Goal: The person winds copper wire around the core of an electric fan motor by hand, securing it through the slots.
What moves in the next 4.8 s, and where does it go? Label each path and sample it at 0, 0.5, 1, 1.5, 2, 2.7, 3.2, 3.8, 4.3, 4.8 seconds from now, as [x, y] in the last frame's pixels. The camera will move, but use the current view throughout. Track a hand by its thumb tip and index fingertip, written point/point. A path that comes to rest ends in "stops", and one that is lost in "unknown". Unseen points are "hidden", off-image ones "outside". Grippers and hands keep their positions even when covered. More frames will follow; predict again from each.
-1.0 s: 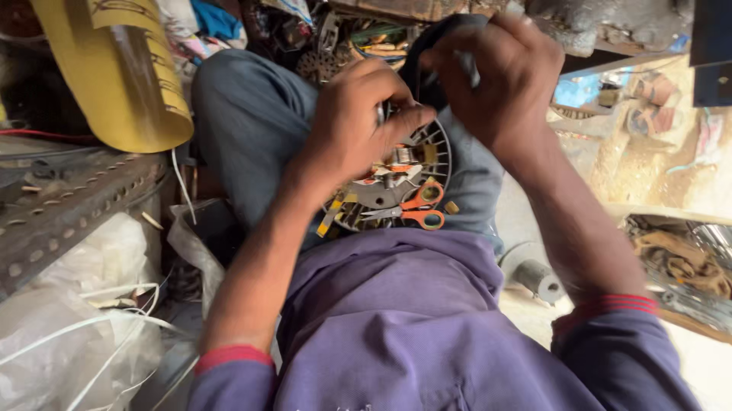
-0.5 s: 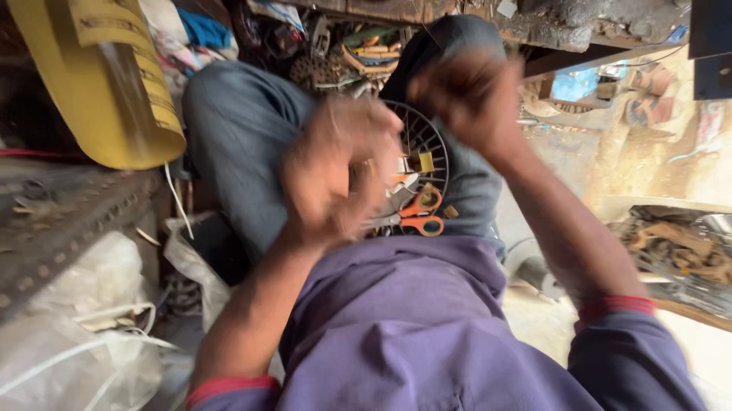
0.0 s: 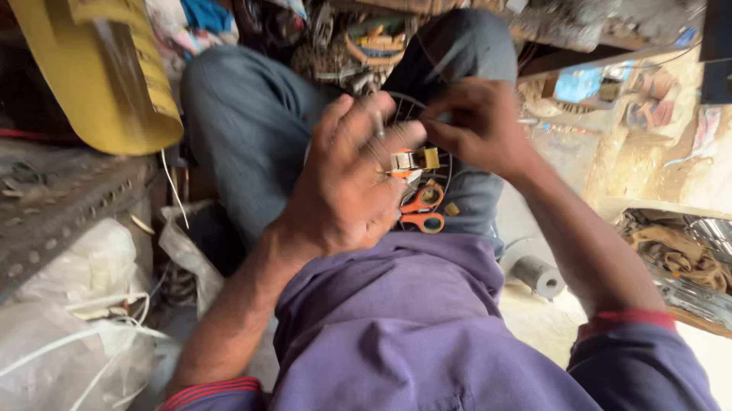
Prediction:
thin copper wire: [426, 105] [458, 129] [437, 209] [397, 212] [393, 180] [446, 196] [400, 206] [401, 206] [403, 174] [406, 83]
left hand: [410, 179]/[412, 164] [406, 185]/[391, 170] [379, 157]/[382, 138] [383, 141]/[388, 130] [394, 124]/[390, 115] [377, 157]/[384, 141] [381, 137]/[387, 134] [384, 133]/[385, 122] [399, 123]/[395, 118] [407, 115]/[399, 110]
right hand: [429, 126]/[428, 118] [474, 132]/[484, 142] [456, 228]/[449, 216] [438, 203]/[439, 200] [427, 188]/[431, 177] [441, 193]/[433, 192] [436, 212]/[430, 207] [442, 214]/[444, 209] [410, 178]/[426, 173] [430, 81]/[435, 89]

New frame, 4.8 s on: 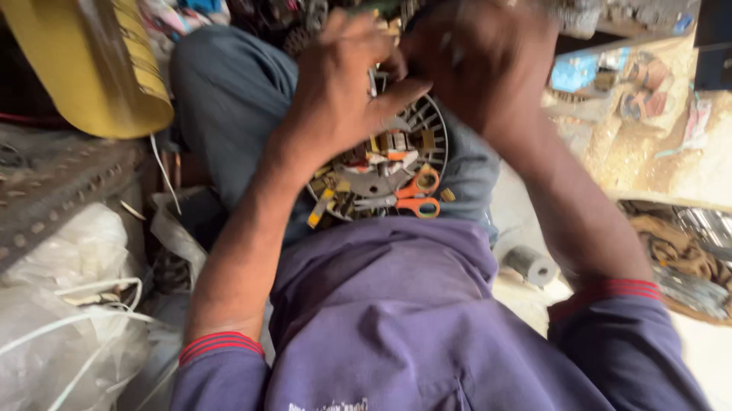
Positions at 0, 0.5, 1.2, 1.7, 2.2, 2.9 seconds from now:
thin copper wire: [403, 55] [411, 63] [401, 47] [436, 127] [403, 190] [457, 136]
left hand: [404, 88]/[395, 83] [415, 117]/[406, 111] [413, 84]/[397, 76] [403, 169]/[407, 158] [390, 115]/[390, 106] [419, 160]/[417, 124]
right hand: [428, 53]/[433, 62] [416, 54]/[424, 54] [427, 47]/[441, 43] [446, 139]/[447, 128] [436, 225]/[421, 207] [460, 164]/[461, 156]

